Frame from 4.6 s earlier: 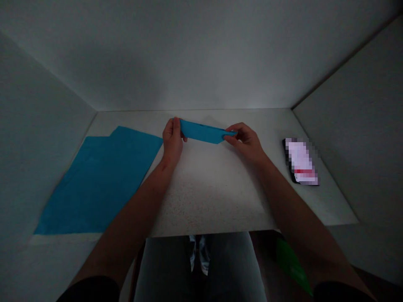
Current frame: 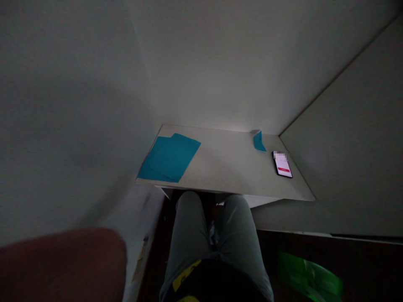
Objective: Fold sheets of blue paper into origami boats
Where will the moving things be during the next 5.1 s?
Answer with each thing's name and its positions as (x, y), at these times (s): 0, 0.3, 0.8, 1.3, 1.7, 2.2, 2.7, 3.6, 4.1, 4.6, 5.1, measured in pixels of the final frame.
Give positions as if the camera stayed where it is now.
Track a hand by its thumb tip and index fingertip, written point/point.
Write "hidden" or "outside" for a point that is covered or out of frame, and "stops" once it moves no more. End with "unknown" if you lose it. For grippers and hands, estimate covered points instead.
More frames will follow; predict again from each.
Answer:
blue paper sheet: (176, 156) (176, 156) (178, 153) (177, 150) (208, 169) (221, 177) (221, 173) (220, 167) (220, 167) (220, 169) (222, 174)

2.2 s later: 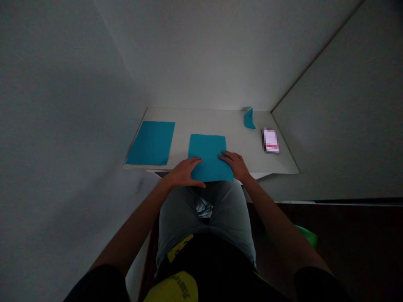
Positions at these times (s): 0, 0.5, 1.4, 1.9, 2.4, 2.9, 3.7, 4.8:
blue paper sheet: (209, 157) (209, 154) (208, 147) (208, 148) (208, 150) (210, 155) (209, 149) (211, 149)
left hand: (205, 187)/(203, 161) (189, 167)/(197, 152) (190, 154)/(188, 154) (191, 155)/(195, 149) (194, 156)/(195, 148) (201, 159)/(203, 148) (205, 165)/(205, 150) (200, 152)/(210, 148)
right hand: (222, 168)/(218, 157) (225, 167)/(219, 159) (222, 156)/(223, 146) (201, 155)/(199, 146) (222, 157)/(220, 147) (220, 172)/(219, 160) (220, 147)/(217, 146) (219, 144)/(219, 141)

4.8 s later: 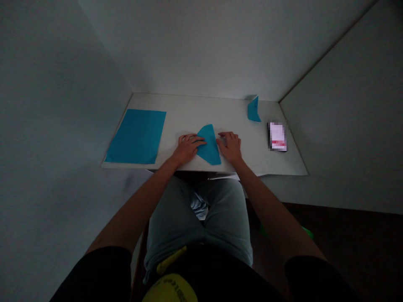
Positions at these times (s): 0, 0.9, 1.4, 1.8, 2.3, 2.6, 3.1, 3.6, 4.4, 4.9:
blue paper sheet: (208, 144) (206, 146) (207, 147) (208, 146) (211, 144) (209, 146) (208, 145) (208, 141) (211, 142) (215, 122)
left hand: (195, 148)/(207, 144) (200, 146)/(207, 142) (201, 147)/(206, 142) (201, 147)/(207, 144) (206, 165)/(208, 145) (201, 152)/(203, 148) (199, 149)/(205, 143) (198, 149)/(205, 145) (197, 132)/(196, 132) (203, 119)/(205, 120)
right hand: (217, 139)/(218, 135) (219, 138)/(220, 138) (221, 139)/(224, 134) (225, 138)/(224, 134) (229, 135)/(224, 133) (220, 139)/(223, 128) (216, 140)/(214, 136) (215, 141)/(217, 138) (227, 136)/(230, 139) (228, 112)/(229, 115)

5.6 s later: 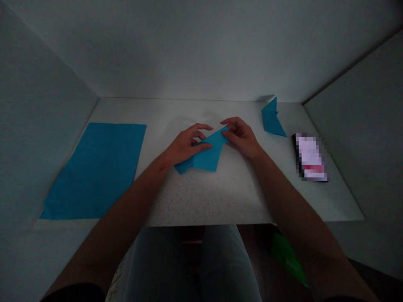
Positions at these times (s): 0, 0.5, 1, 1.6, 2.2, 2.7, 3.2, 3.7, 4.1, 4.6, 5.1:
blue paper sheet: (208, 152) (210, 145) (208, 150) (202, 145) (207, 144) (209, 144) (207, 141) (201, 133) (201, 124) (202, 123) (203, 129)
left hand: (212, 146)/(212, 131) (205, 148)/(203, 133) (201, 142)/(207, 135) (181, 127)/(169, 128) (188, 136)/(179, 138) (181, 134)/(186, 122) (186, 137)/(184, 137) (179, 123)/(175, 113) (179, 115)/(173, 117) (180, 111)/(175, 114) (181, 115)/(175, 118)
right hand: (221, 133)/(221, 124) (224, 131)/(224, 132) (225, 151)/(222, 128) (219, 140)/(220, 124) (218, 148)/(220, 138) (218, 146)/(219, 136) (219, 146)/(219, 136) (229, 132)/(231, 117) (226, 135)/(227, 110) (225, 137)/(231, 107) (228, 134)/(225, 113)

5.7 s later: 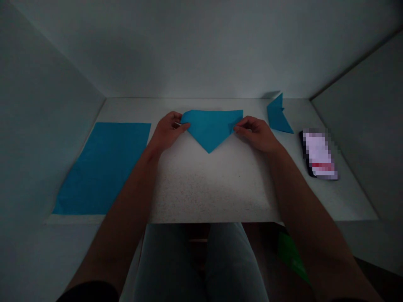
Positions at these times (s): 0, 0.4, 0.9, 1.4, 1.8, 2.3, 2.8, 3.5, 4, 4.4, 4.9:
blue paper sheet: (211, 128) (214, 127) (217, 130) (218, 125) (215, 132) (216, 132) (221, 142) (217, 153) (216, 153) (225, 144) (231, 135)
left hand: (189, 125)/(183, 121) (192, 126)/(190, 122) (186, 123)/(191, 121) (193, 126)/(189, 125) (195, 140)/(193, 137) (203, 150)/(199, 142) (216, 159)/(218, 136) (226, 161)/(226, 143) (215, 151)/(218, 146) (215, 140)/(220, 125) (217, 140)/(223, 121)
right hand: (233, 128)/(235, 129) (236, 126)/(236, 110) (242, 120)/(238, 120) (238, 129)/(244, 126) (234, 138)/(240, 134) (229, 142)/(229, 131) (234, 147)/(228, 136) (220, 156)/(213, 125) (218, 153)/(215, 126) (229, 147)/(225, 120) (232, 131)/(227, 113)

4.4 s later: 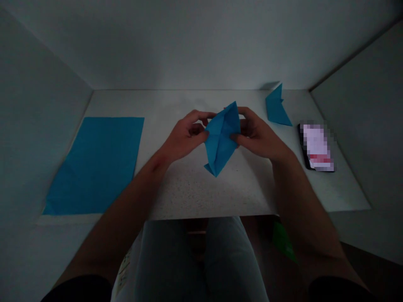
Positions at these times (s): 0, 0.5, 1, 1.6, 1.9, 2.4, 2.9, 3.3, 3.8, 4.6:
blue paper sheet: (222, 138) (228, 129) (231, 133) (215, 147) (215, 151) (221, 154) (219, 155) (218, 143) (212, 142) (217, 159)
left hand: (211, 135)/(216, 119) (213, 135)/(219, 113) (219, 150)/(223, 122) (203, 138)/(214, 127) (207, 135)/(215, 123) (222, 174)/(230, 144) (215, 166)/(215, 135) (209, 144)/(208, 135) (204, 163)/(206, 144) (210, 169)/(204, 159)
right hand: (226, 141)/(222, 113) (229, 124)/(224, 105) (221, 131)/(223, 128) (223, 145)/(217, 135) (222, 156)/(213, 129) (228, 144)/(224, 136) (222, 158)/(230, 149) (225, 147)/(228, 139) (224, 160)/(222, 145) (224, 177)/(221, 158)

